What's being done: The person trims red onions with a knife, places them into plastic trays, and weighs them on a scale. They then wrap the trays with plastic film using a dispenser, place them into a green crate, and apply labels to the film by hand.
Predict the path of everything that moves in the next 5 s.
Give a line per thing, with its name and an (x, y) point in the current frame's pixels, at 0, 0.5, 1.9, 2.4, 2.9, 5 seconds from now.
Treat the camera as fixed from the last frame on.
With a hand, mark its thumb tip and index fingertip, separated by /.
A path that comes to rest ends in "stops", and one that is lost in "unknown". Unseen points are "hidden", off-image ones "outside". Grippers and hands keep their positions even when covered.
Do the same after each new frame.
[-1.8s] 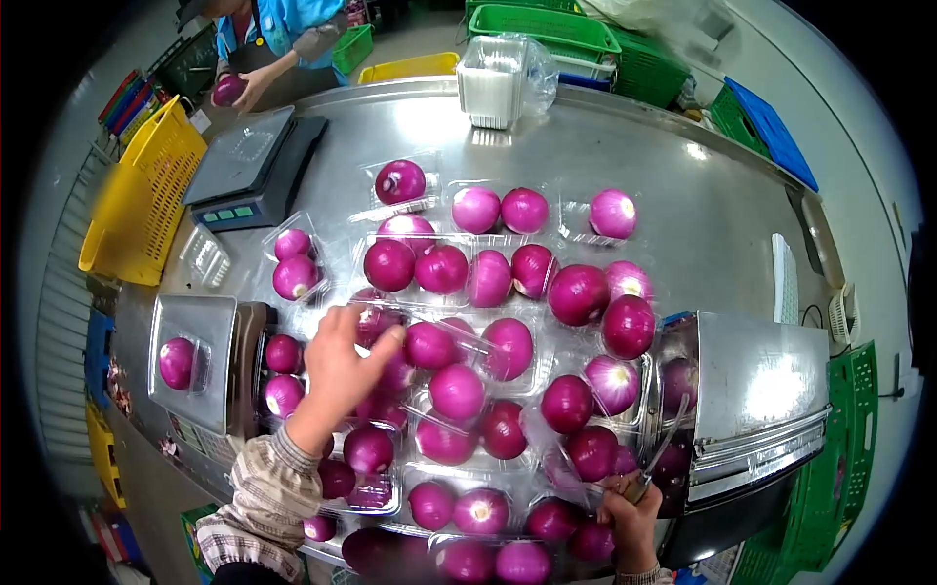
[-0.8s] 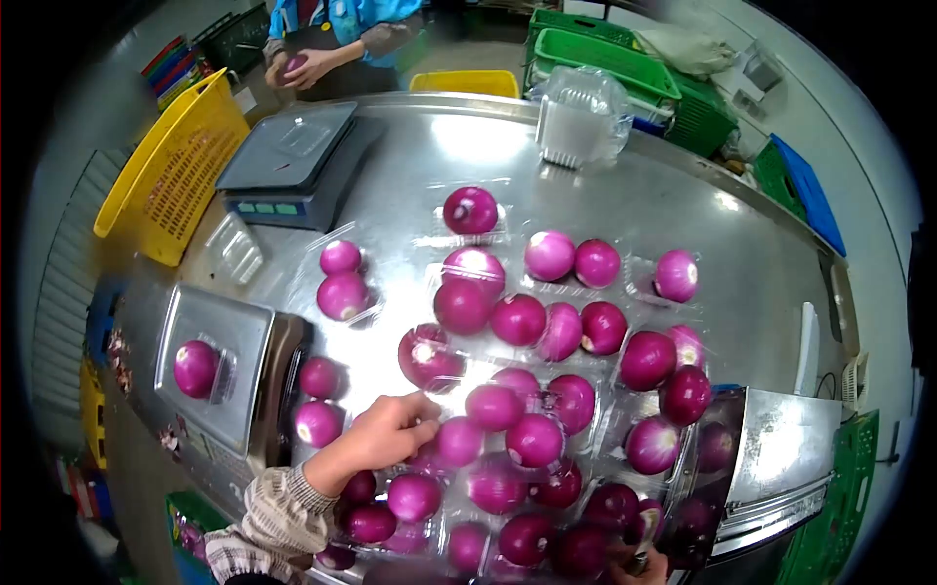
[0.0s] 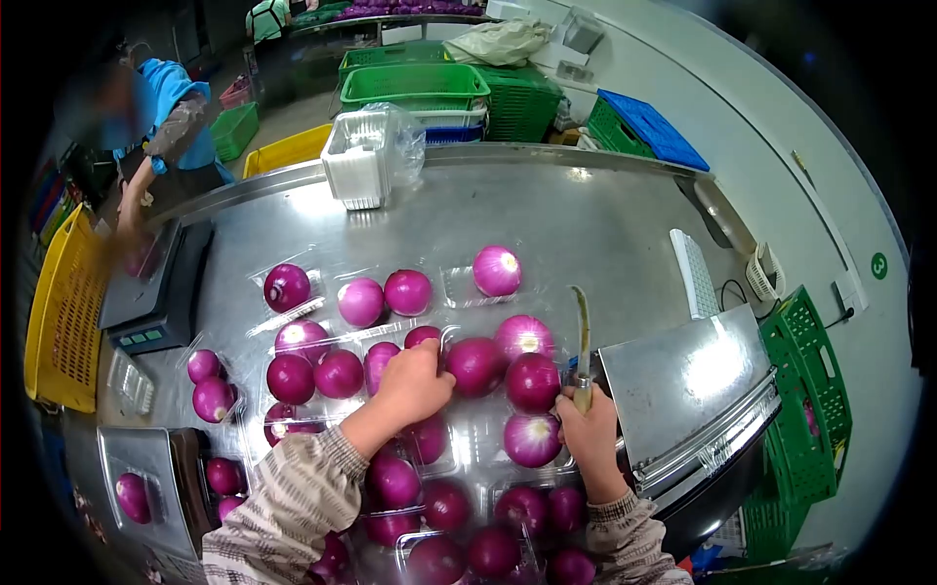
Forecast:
curved paring knife: (583, 358) (601, 446) hidden outside outside hidden
clear tray with two large dark onions: (504, 374) (504, 455) (501, 462) stops
left hand: (444, 375)/(434, 353) (446, 451)/(435, 427) unknown
right hand: (563, 400)/(566, 389) (567, 484)/(562, 472) unknown

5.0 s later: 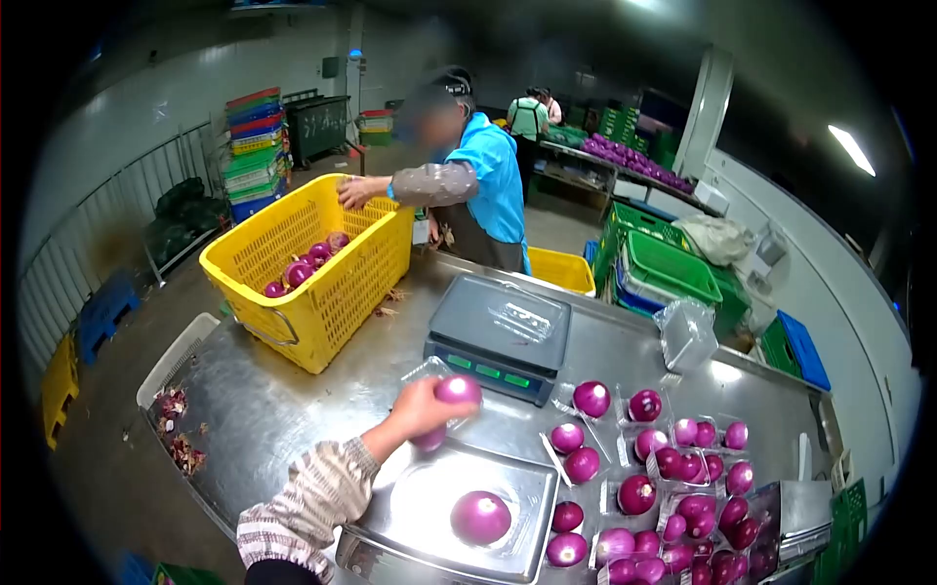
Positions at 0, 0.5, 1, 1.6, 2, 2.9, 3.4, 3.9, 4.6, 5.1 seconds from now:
large peeled red onion: (480, 518) (480, 518) (480, 518) (488, 516) (495, 507) (475, 507) (481, 372) (558, 386) (591, 354) (592, 353)

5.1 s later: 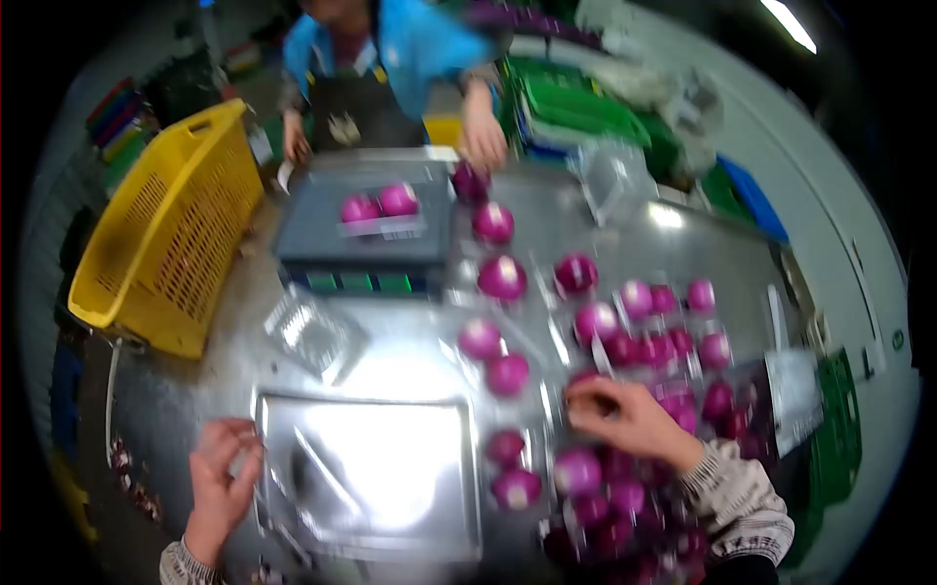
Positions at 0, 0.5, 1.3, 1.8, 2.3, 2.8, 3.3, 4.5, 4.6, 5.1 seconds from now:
clear tray with two large dark onions: (725, 412) (725, 412) (725, 412) (725, 412) (725, 412) (736, 409) (681, 396) (809, 372) (810, 375) (815, 378)
left hand: (259, 466)/(254, 451) outside (723, 550)/(713, 547) (694, 556)/(680, 559) (760, 547)/(742, 549) (803, 433)/(787, 427) (738, 389)/(728, 372) (824, 384)/(825, 365) (826, 386)/(826, 368) (830, 399)/(826, 389)
right hand: (572, 425)/(567, 400) outside (720, 578)/(715, 572) (744, 542)/(738, 538) (792, 501)/(780, 500) (804, 441)/(795, 427) (741, 422)/(731, 411) (836, 382)/(833, 372) (837, 382)/(833, 372) (835, 389)/(833, 380)

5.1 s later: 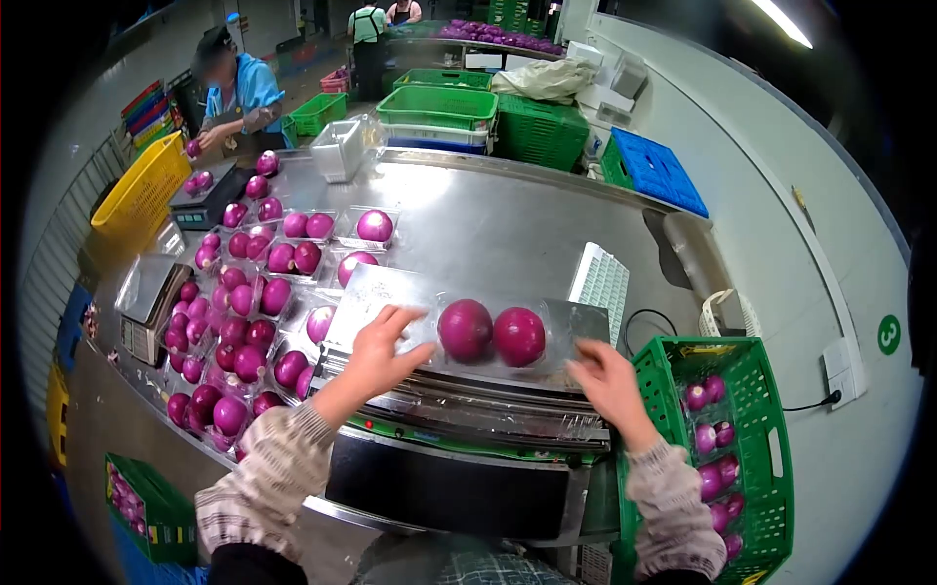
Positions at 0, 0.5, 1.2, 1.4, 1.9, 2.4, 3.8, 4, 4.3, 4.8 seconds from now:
clear tray with two large dark onions: (492, 333) (492, 333) (492, 333) (499, 344) (478, 517) (475, 486) hidden (621, 543) (715, 462) hidden
clear plastic wrapping film: (468, 407) (493, 414) (496, 345) (500, 348) (488, 480) (472, 406) stops
left hand: (431, 355)/(419, 327) (414, 398)/(395, 406) (448, 291)/(448, 290) (451, 309)/(449, 314) (417, 501)/(410, 491) (383, 474)/(387, 478) unknown
right hand: (570, 373)/(577, 356) (574, 421)/(587, 435) (537, 303)/(529, 303) (546, 314)/(530, 311) (530, 508)/(512, 468) (572, 502)/(568, 500) unknown

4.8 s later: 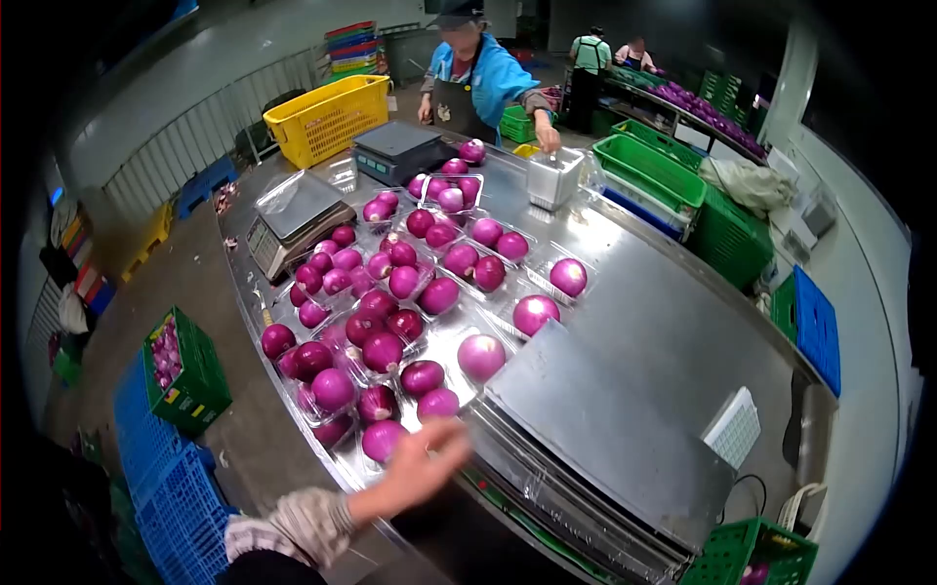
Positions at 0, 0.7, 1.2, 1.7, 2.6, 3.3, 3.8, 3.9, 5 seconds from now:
clear tray with three pink onions: (419, 284) (396, 271) (534, 345) (641, 461) (655, 473) (659, 476) (659, 476) (661, 480) outside
clear plastic wrapping film: (571, 512) (571, 512) (571, 512) (571, 512) (571, 512) outside (638, 468) (637, 469) (581, 518)
left hand: (467, 445)/(467, 430) (380, 246)/(374, 253) (488, 314)/(483, 318) (651, 447)/(655, 421) (615, 467)/(609, 455) (566, 520)/(546, 547) (657, 426)/(645, 417) (654, 433)/(646, 419) (473, 546)/(478, 543)
right hand: outside/(765, 574) (424, 269)/(425, 285) (599, 343)/(597, 365) (693, 470)/(687, 482) (685, 509)/(699, 498) outside (713, 465)/(701, 461) (715, 469)/(697, 468) outside

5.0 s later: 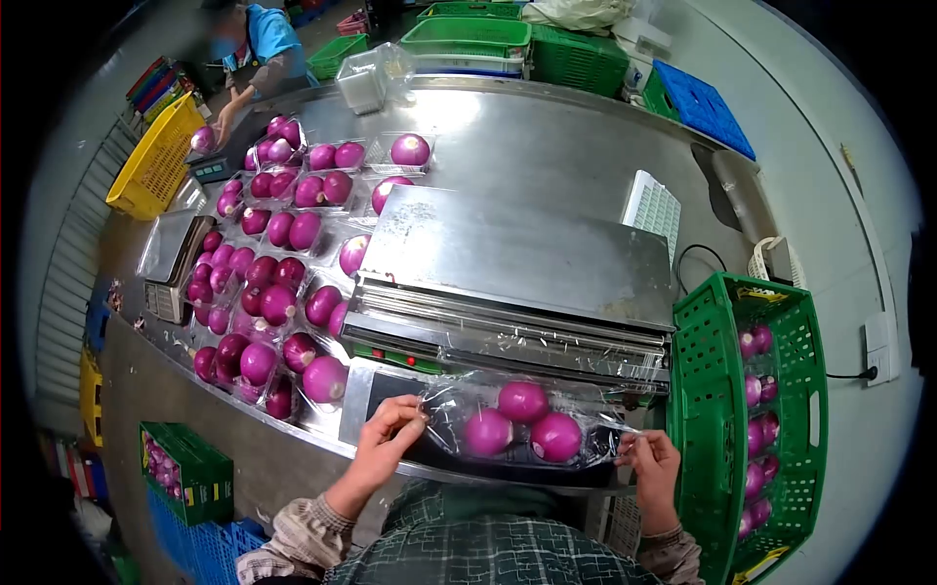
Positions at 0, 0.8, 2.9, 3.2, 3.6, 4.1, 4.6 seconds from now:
clear tray with three pink onions: (521, 424) (491, 524) hidden hidden hidden hidden hidden
clear tray with three small onions: (208, 282) (208, 282) (208, 282) (208, 282) (208, 289) (248, 224) (551, 262)
left hand: (415, 416)/(420, 411) (481, 491)/(488, 473) (240, 334)/(250, 331) (170, 303)/(171, 311) (186, 299)/(191, 298) (217, 252)/(226, 237) (501, 278)/(504, 264)
right hand: (639, 439)/(634, 436) (515, 503)/(508, 492) (642, 341)/(635, 329) (232, 276)/(242, 283) (228, 283)/(233, 282) (298, 222)/(302, 200) (612, 277)/(618, 262)

